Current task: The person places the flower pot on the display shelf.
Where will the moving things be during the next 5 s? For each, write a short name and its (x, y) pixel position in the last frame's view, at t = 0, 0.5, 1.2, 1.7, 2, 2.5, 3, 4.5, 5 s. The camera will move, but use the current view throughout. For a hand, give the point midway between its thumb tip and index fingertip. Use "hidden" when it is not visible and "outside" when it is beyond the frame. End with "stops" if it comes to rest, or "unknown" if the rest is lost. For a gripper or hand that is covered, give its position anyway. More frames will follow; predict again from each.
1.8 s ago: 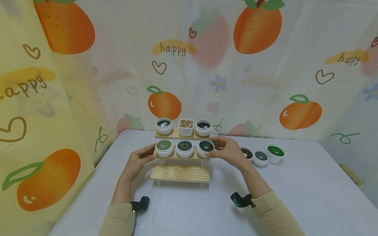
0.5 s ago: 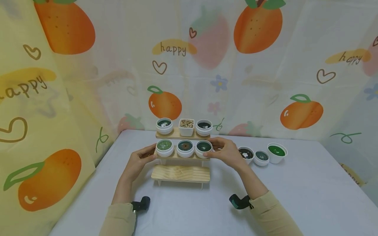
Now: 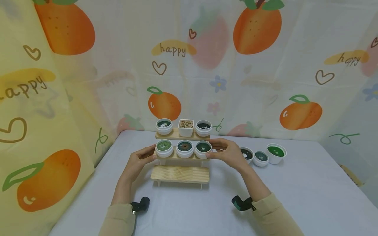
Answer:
right hand: (203, 148) (213, 147) (232, 149) (246, 149) (255, 148) (268, 146) (280, 145) (276, 151) (276, 150)

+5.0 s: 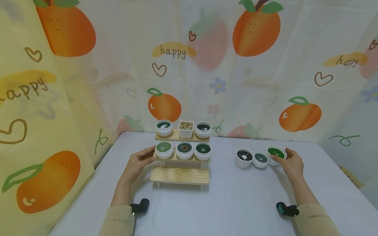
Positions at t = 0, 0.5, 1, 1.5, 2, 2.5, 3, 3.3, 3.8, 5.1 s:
large white pot with bright green top: (276, 155) (279, 152) (282, 147) (269, 145) (254, 150) (240, 156) (220, 162) (208, 164) (191, 165) (164, 171)
right hand: (276, 152) (280, 149) (282, 144) (269, 141) (254, 147) (239, 153) (220, 160) (208, 162) (190, 161) (162, 168)

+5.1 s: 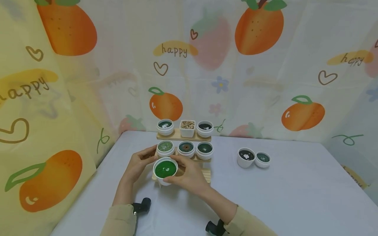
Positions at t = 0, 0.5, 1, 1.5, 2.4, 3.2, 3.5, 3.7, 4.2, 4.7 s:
right hand: (164, 167) (162, 167) (162, 166) (163, 167) (174, 169) (205, 153) (221, 147) (229, 146) (251, 143) (262, 144)

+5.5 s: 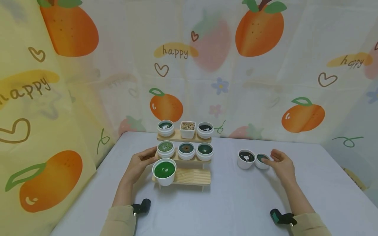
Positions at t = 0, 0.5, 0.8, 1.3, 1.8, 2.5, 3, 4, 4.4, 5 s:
small white pot with gray-green top: (262, 161) (263, 161) (263, 161) (263, 161) (263, 161) (267, 156) (269, 151) (240, 158) (229, 165) (212, 173)
right hand: (263, 153) (261, 158) (260, 159) (260, 159) (261, 159) (264, 155) (267, 149) (236, 158) (226, 164) (209, 172)

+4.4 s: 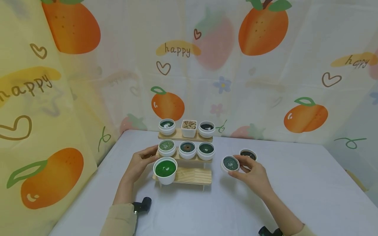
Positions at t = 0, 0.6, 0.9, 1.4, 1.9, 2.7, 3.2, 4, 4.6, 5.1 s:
small white pot with gray-green top: (230, 165) (213, 173) (204, 173) (191, 174) (187, 172) stops
right hand: (227, 163) (210, 171) (201, 172) (189, 172) (184, 171) (184, 171) (185, 171) (198, 172) (212, 167) (231, 154)

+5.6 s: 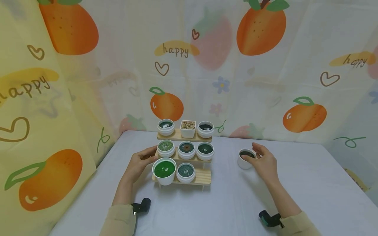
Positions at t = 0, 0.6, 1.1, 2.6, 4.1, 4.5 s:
white pot with black top: (246, 159) (247, 158) (247, 158) (240, 161) (210, 172) (206, 172)
right hand: (244, 150) (245, 153) (244, 155) (238, 157) (207, 169) (204, 169)

